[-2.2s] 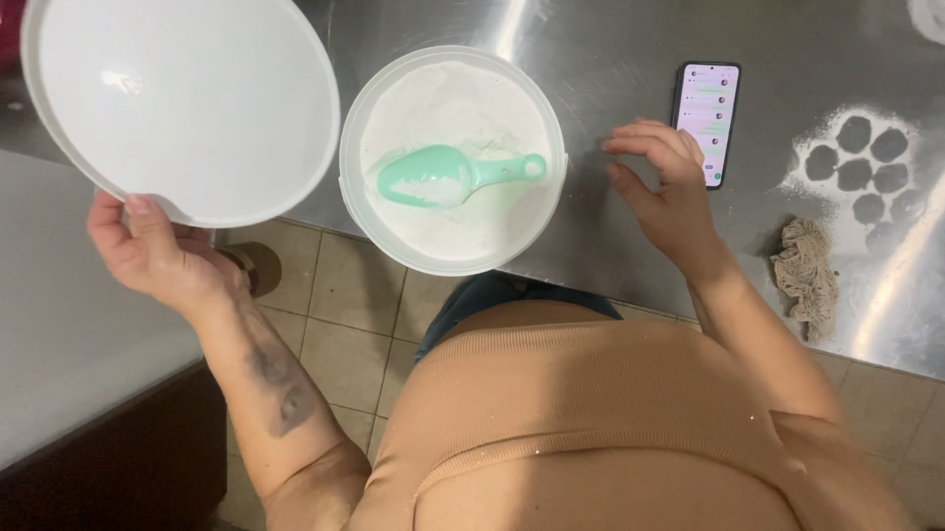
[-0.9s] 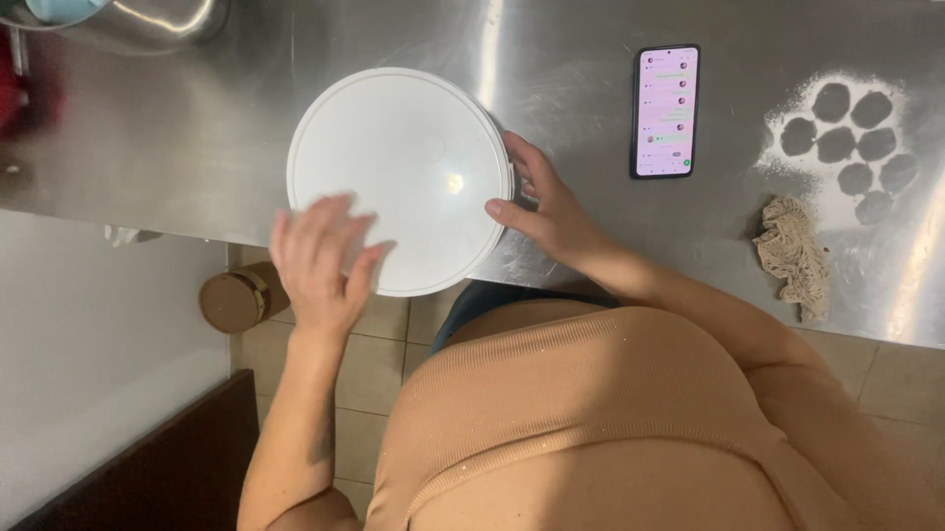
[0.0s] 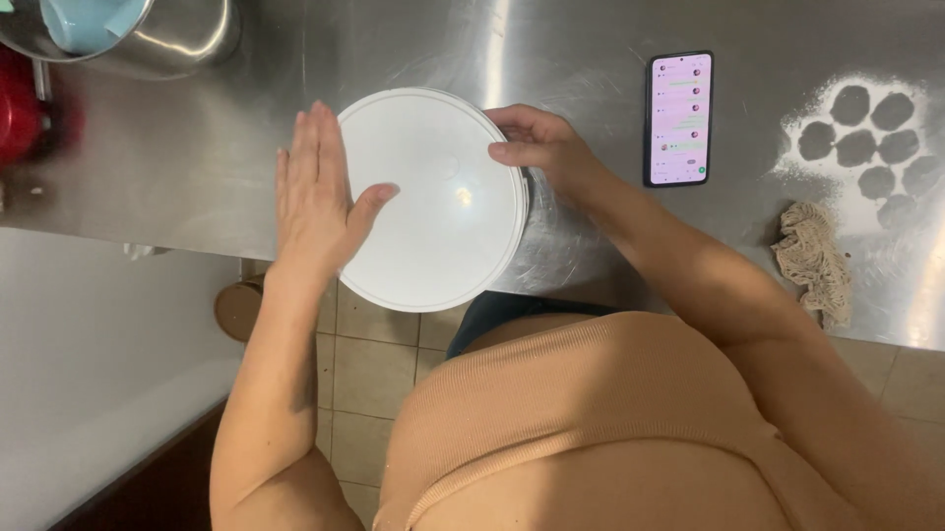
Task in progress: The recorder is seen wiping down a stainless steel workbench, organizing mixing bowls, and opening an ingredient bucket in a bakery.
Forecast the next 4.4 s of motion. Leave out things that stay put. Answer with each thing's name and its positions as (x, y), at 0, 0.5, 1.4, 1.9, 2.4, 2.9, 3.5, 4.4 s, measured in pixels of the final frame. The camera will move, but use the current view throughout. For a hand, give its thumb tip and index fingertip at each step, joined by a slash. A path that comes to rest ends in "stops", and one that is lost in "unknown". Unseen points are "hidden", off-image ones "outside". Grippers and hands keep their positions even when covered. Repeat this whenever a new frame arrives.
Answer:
white round bucket lid: (418, 199) (424, 200) (442, 196) (434, 164) hidden hidden (378, 329) (359, 294)
white plastic bucket: (422, 202) (428, 203) (444, 201) (438, 174) hidden hidden (378, 334) (358, 297)
left hand: (398, 186)/(326, 115) (425, 148)/(378, 69) (400, 285)/(393, 276) (388, 256)/(380, 260) unknown
right hand: (495, 155)/(477, 122) (478, 111)/(464, 84) (520, 260)/(537, 227) (549, 240)/(554, 245) (582, 251)/(580, 246) (587, 270)/(582, 267) (609, 271)/(609, 264) (566, 305)/(570, 294)

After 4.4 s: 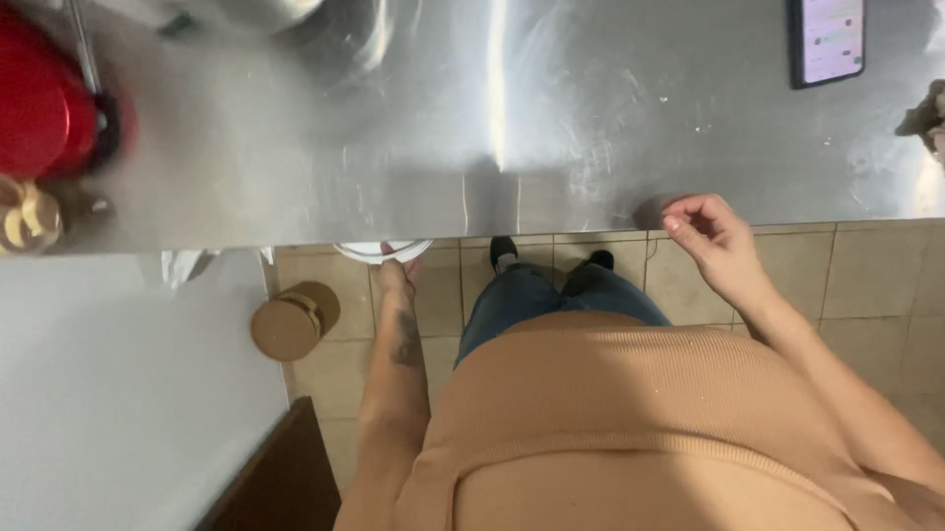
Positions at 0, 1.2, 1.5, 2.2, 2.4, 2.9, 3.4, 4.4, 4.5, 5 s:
smartphone with lit screen: (830, 32) (830, 32) (874, 1) (803, 77) (681, 131) (656, 124) (627, 168) (641, 150) (641, 151) (591, 187)
beige knitted cleaning cloth: (927, 122) (927, 122) (927, 122) (927, 122) (927, 122) outside (878, 194) outside outside (733, 52)
left hand: (379, 240)/(388, 246) (716, 179)/(712, 160) (876, 38)/(819, 18) (791, 89)/(782, 74) (689, 148)/(685, 133) (688, 150)/(681, 131) (670, 200)/(658, 179) (679, 184)/(669, 162) (679, 184)/(668, 163) (613, 219)/(602, 196)
right hand: (667, 222)/(669, 211) (889, 93)/(919, 55) (934, 21)/(927, 1) (914, 93)/(892, 66) outside outside (906, 226)/(891, 215) outside outside (721, 125)/(704, 66)

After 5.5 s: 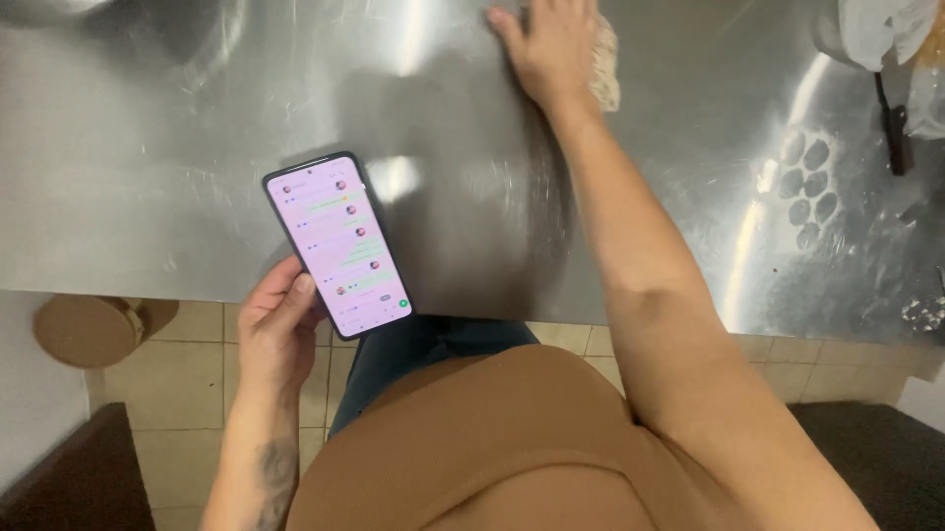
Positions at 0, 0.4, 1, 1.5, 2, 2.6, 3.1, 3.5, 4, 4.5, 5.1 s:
smartphone with lit screen: (338, 245) (443, 220) (481, 221) (489, 226) (483, 230) (478, 226) (475, 220) (467, 214) (502, 202) (501, 178) (501, 178)
beige knitted cleaning cloth: (615, 116) (695, 95) (674, 120) stops
small black-handled knife: hidden hidden hidden hidden hidden hidden hidden hidden hidden outside (944, 320)
left hand: (308, 280)/(318, 251) (408, 245)/(422, 221) (449, 238)/(451, 210) (459, 245)/(457, 213) (450, 243)/(451, 212) (444, 239)/(447, 210) (441, 231)/(447, 202) (440, 227)/(445, 199) (471, 213)/(470, 196) (563, 202)/(557, 182) (710, 243)/(703, 222)

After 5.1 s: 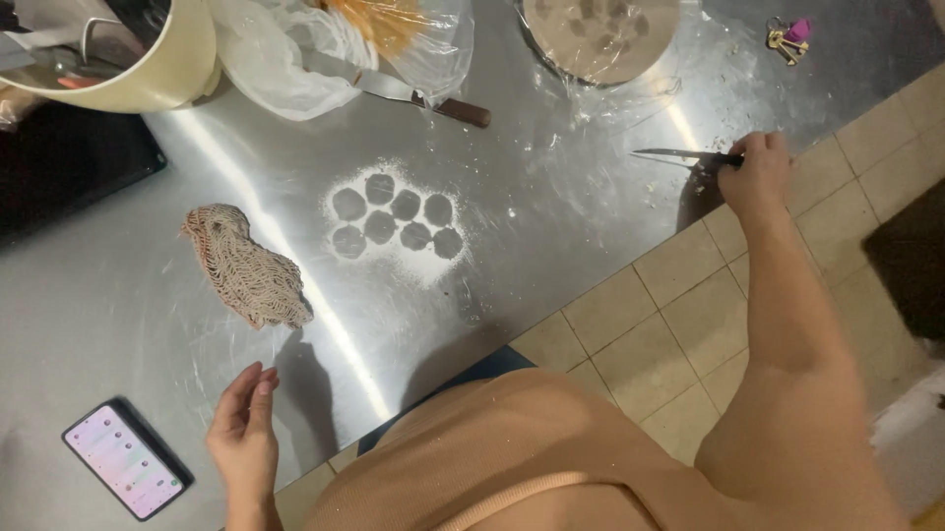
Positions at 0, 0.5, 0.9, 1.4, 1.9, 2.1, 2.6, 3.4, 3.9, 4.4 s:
small black-handled knife: (694, 156) (593, 194) stops
round plastic-wrapped cake board: (600, 22) (600, 22) (590, 7) outside outside (507, 29) (343, 263) (199, 390) (234, 316) (268, 304)
left hand: (264, 389)/(256, 370) (278, 390)/(273, 372) (276, 403)/(271, 386) (281, 404)/(275, 389) (285, 394)/(282, 377) (271, 358)/(265, 332) (261, 332)/(266, 309) (119, 471)/(128, 447) (195, 425)/(196, 394) (194, 409)/(182, 398)
right hand: (733, 168)/(736, 154) (641, 196)/(624, 173) (641, 53)/(659, 39) (642, 36)/(662, 21) (656, 17)/outside (619, 35)/(590, 9) (384, 186)/(367, 170) (193, 307)/(175, 270) (361, 342)/(350, 320) (406, 260)/(390, 267)

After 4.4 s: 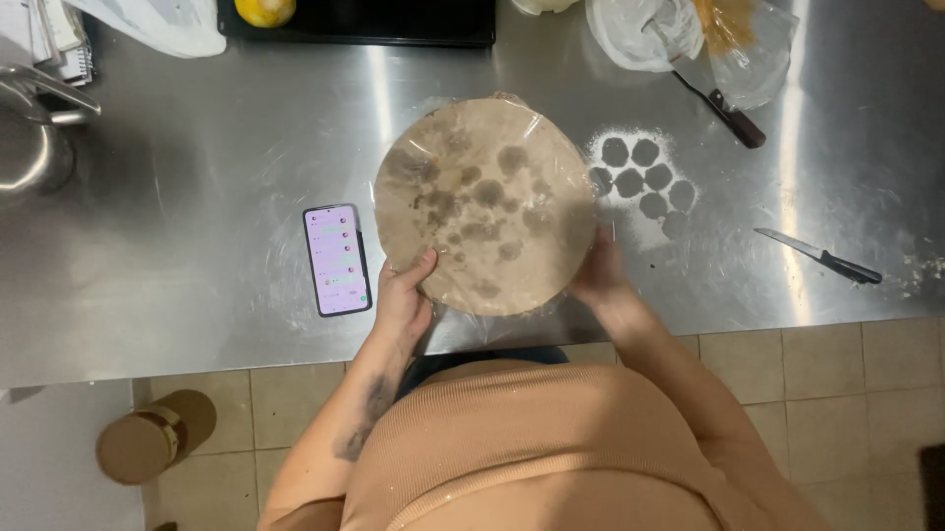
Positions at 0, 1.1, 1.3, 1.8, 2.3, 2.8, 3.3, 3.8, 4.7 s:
small black-handled knife: (820, 257) (820, 257) (820, 257) (820, 257) (820, 257) (820, 257) (769, 275) (736, 138) (666, 31)
round plastic-wrapped cake board: (484, 207) (444, 12) outside outside outside hidden hidden hidden hidden
left hand: (433, 251)/(419, 238) (343, 287)/(348, 253) (285, 333)/(294, 302) (228, 355)/(243, 328) (312, 302)/(331, 285) (432, 293)/(447, 283) (569, 308)/(572, 297) (558, 325)/(555, 311) (488, 322)/(487, 308)
right hand: (602, 234)/(581, 233) (510, 67)/(506, 48) outside outside (543, 228)/(538, 216) (692, 274)/(694, 263) (800, 296)/(791, 275) (736, 158)/(740, 140) (693, 57)/(694, 20)

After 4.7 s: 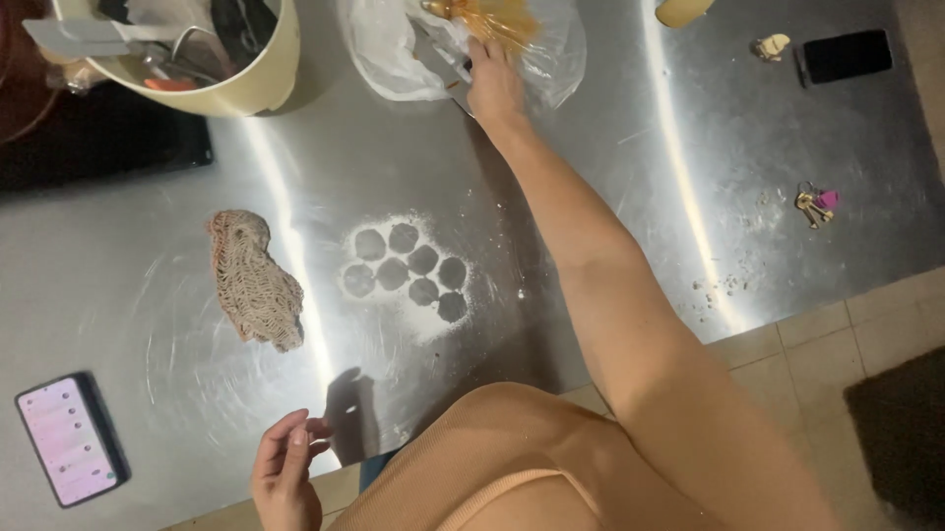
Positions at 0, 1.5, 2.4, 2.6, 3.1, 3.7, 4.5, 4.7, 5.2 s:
beige knitted cleaning cloth: (253, 280) (253, 280) (253, 280) (253, 280) (253, 280) (260, 281) (263, 304) (265, 297) (251, 450)
small black-handled knife: (450, 60) (486, 84) stops
small pale pastry piece: (771, 47) (794, 43) (583, 397) hidden hidden hidden hidden hidden hidden
left hand: (301, 435)/(305, 414) (330, 409)/(334, 394) (354, 403)/(356, 385) (336, 420)/(338, 402) (264, 459)/(274, 440) (220, 476)/(230, 456) (217, 512)/(222, 492) (227, 519)/(231, 497) (218, 494)/(222, 476)
right hand: (486, 80)/(471, 44) (796, 38)/(819, 26) (585, 414)/(558, 343) outside/(509, 515) outside (277, 303)/(270, 276) (242, 288)/(226, 265) (248, 281)/(228, 256) (253, 477)/(214, 456)

